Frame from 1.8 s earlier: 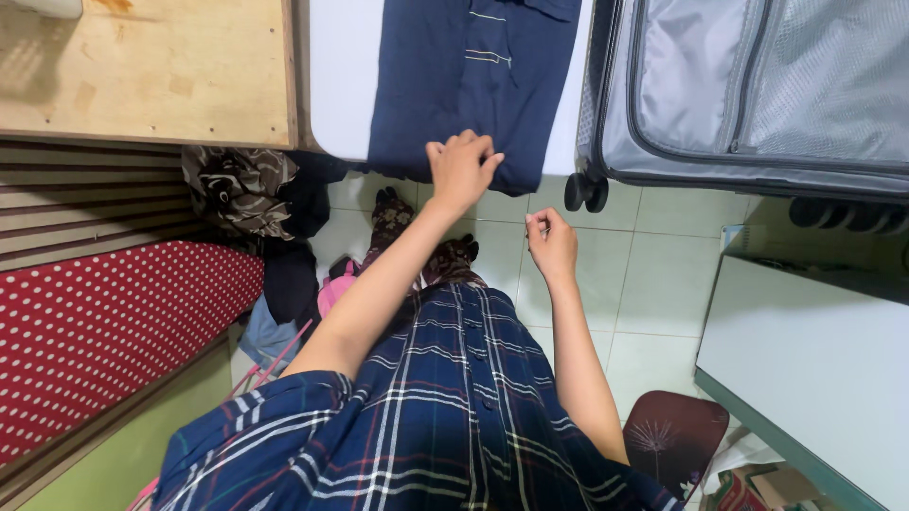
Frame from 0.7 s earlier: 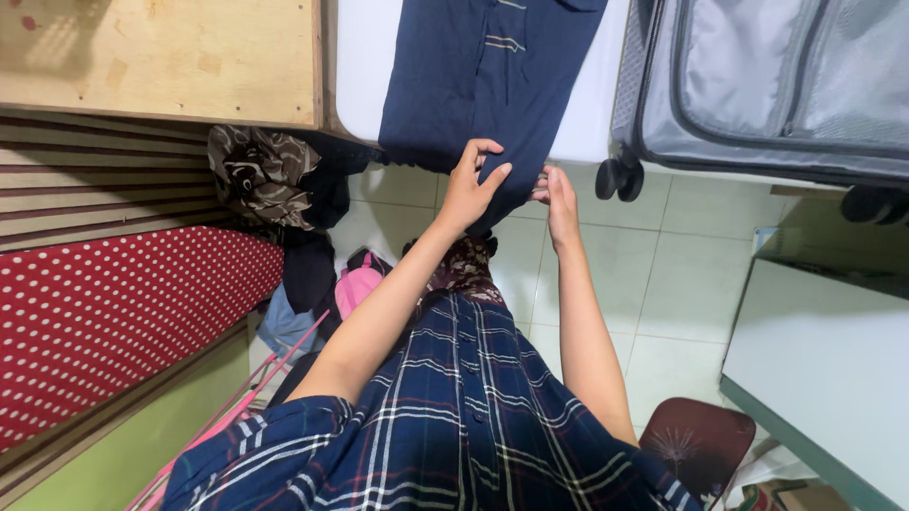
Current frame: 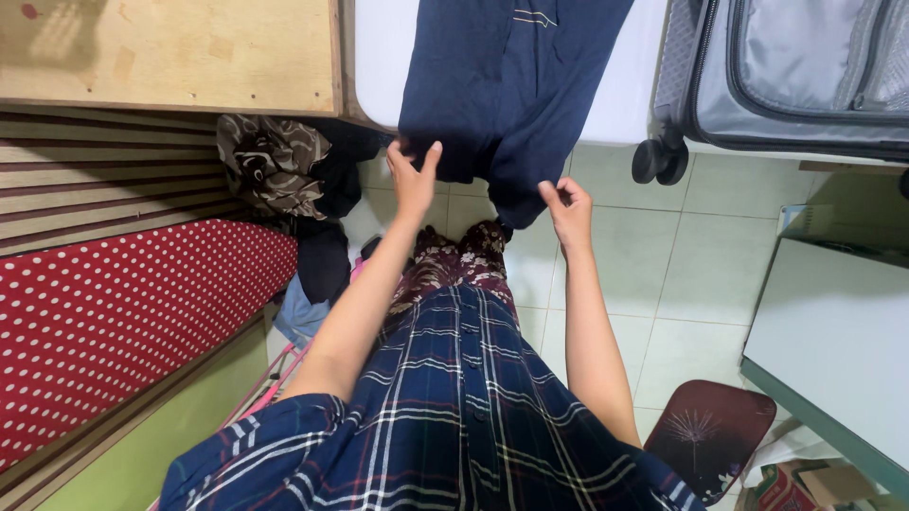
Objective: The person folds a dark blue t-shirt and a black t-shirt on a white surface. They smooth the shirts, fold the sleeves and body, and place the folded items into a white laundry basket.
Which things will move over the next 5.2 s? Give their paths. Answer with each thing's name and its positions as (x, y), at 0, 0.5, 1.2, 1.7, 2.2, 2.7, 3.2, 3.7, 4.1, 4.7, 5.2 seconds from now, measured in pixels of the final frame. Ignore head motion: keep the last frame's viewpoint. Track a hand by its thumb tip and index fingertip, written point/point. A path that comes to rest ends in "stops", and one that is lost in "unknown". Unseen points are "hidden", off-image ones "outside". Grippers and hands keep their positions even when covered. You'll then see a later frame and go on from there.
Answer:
navy blue t-shirt with logos: (504, 78) (510, 84) (515, 94) (534, 61) outside outside outside outside outside outside outside
left hand: (438, 146)/(401, 141) (427, 174)/(427, 161) (424, 198)/(407, 157) (424, 137)/(440, 135) outside outside outside outside outside outside (510, 77)/(509, 3)
right hand: (546, 181)/(545, 190) (545, 196)/(549, 192) (544, 235)/(572, 216) (595, 231)/(583, 201) outside outside outside outside outside outside (604, 96)/(624, 73)

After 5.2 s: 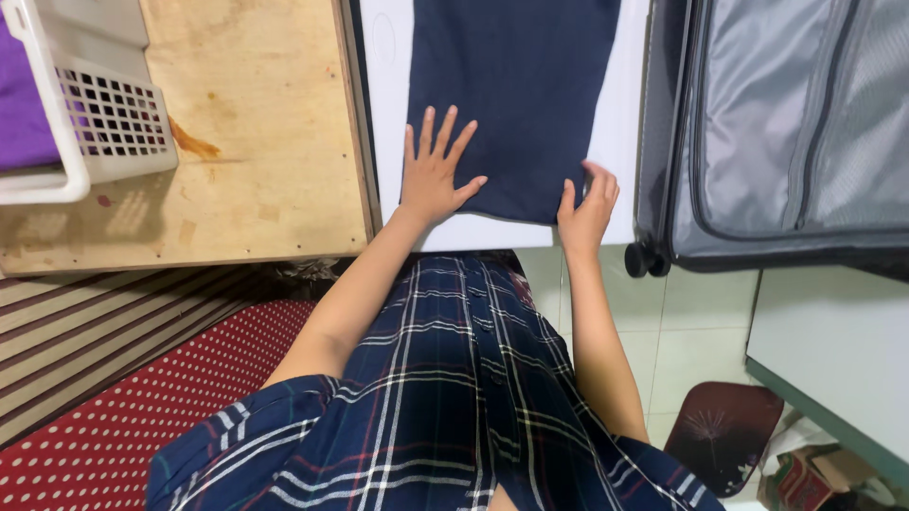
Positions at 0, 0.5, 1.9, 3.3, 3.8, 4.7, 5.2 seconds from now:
navy blue t-shirt with logos: (508, 92) (475, 131) (498, 69) outside outside outside outside
left hand: (484, 179)/(474, 122) (470, 217)/(471, 165) outside outside (404, 79)/(418, 69) (525, 86)/(509, 29) (484, 93)/(494, 27)
right hand: (568, 184)/(582, 164) (536, 249)/(545, 225) outside outside (574, 130)/(566, 113) (540, 38)/outside outside

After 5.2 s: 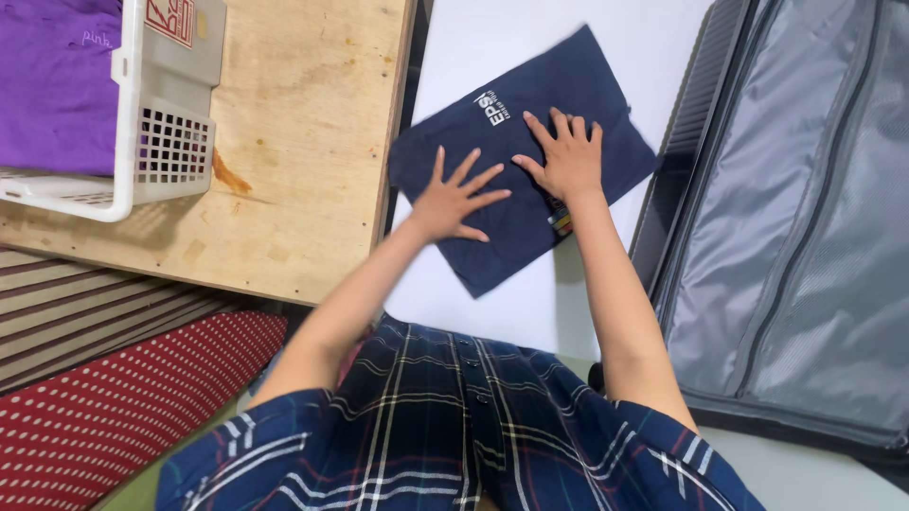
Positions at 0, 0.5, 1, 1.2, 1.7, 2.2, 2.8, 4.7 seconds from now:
navy blue t-shirt with logos: (521, 159) (521, 148) (496, 237) (495, 247) (504, 255) (503, 284) (487, 287) outside
left hand: (485, 243)/(508, 192) (491, 166)/(490, 133) (480, 258)/(484, 231) (487, 313)/(485, 271) (502, 337)/(505, 289) (457, 272)/(446, 232) (418, 273)/(403, 249) outside
right hand: (514, 157)/(527, 111) (531, 161)/(569, 143) (502, 279)/(527, 292) (499, 306)/(519, 310) (515, 330)/(533, 322) (543, 324)/(569, 313) (555, 287)/(571, 263) outside

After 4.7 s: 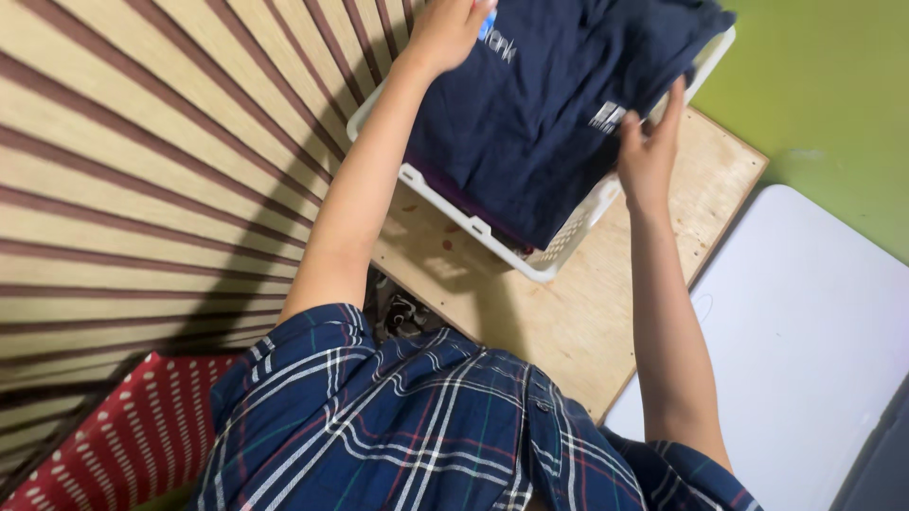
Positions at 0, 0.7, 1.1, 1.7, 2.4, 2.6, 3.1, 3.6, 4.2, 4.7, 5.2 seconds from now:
navy blue t-shirt with logos: (547, 92) (548, 121) (548, 143) (500, 282) (500, 282) (500, 282) hidden hidden hidden hidden hidden
left hand: (486, 8)/outside (518, 28)/(512, 2) (535, 74)/(549, 29) (626, 196)/(632, 142) outside outside outside outside outside outside outside
right hand: (631, 110)/(678, 71) (643, 124)/(690, 77) (620, 155)/(648, 105) (635, 243)/(685, 212) outside outside outside outside outside outside outside

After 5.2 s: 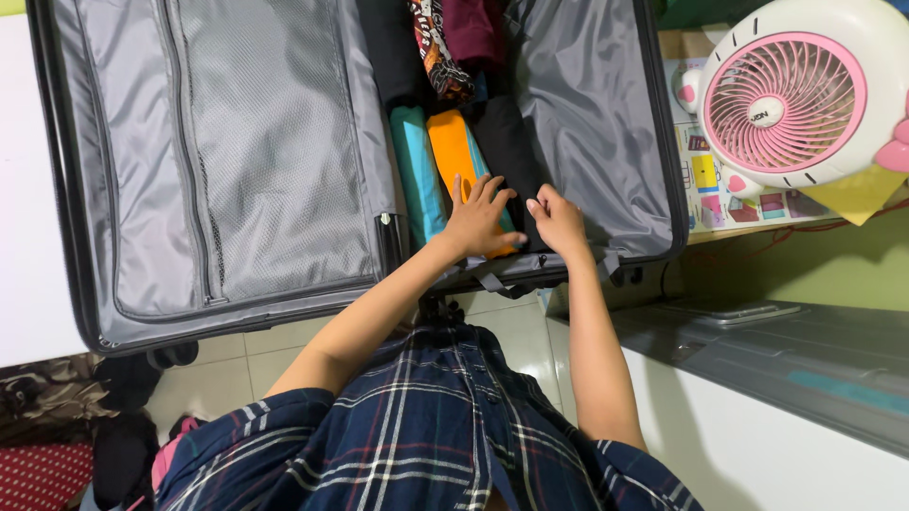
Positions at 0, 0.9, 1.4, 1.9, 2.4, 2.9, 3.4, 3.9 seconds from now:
black t-shirt: (511, 163) (530, 236) (381, 297) (172, 369) (0, 401) outside outside outside
left hand: (521, 239)/(512, 193) (489, 225)/(496, 204) (334, 320)/(334, 305) (72, 394)/(91, 402) outside outside outside outside
right hand: (530, 203)/(545, 209) (500, 279)/(544, 231) (408, 315)/(410, 320) (156, 401)/(152, 390) outside outside outside outside

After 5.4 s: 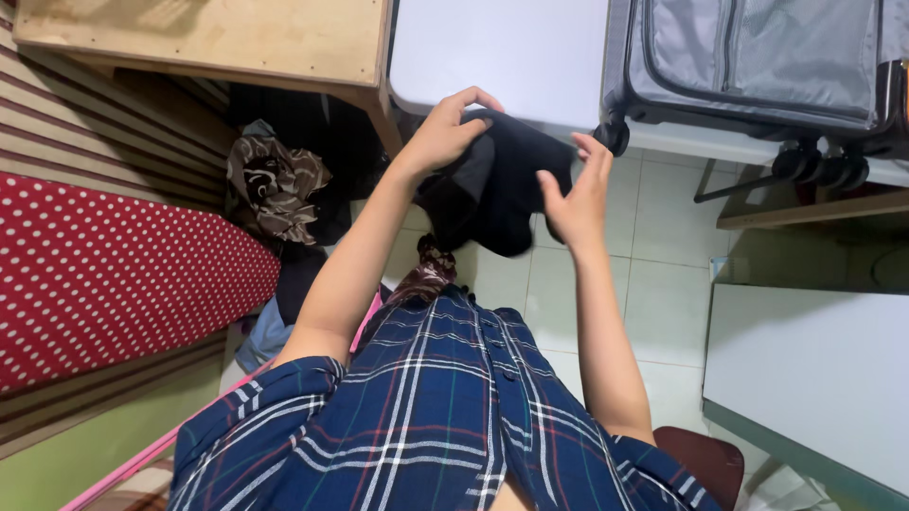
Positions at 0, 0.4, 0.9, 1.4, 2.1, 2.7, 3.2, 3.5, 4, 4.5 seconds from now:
black t-shirt: (497, 177) (462, 210) (502, 193) (555, 158) (509, 154) (505, 116) outside outside outside outside
left hand: (485, 123)/(495, 116) (494, 147)/(501, 142) (499, 212)/(494, 159) (501, 130)/(501, 143) (412, 84)/(427, 74) (425, 73)/(408, 51) outside outside outside outside
right hand: (544, 170)/(571, 144) (508, 183)/(511, 175) (568, 137)/(569, 140) (620, 106)/(627, 115) (641, 94)/(636, 85) (688, 58)/(676, 48) outside outside outside outside

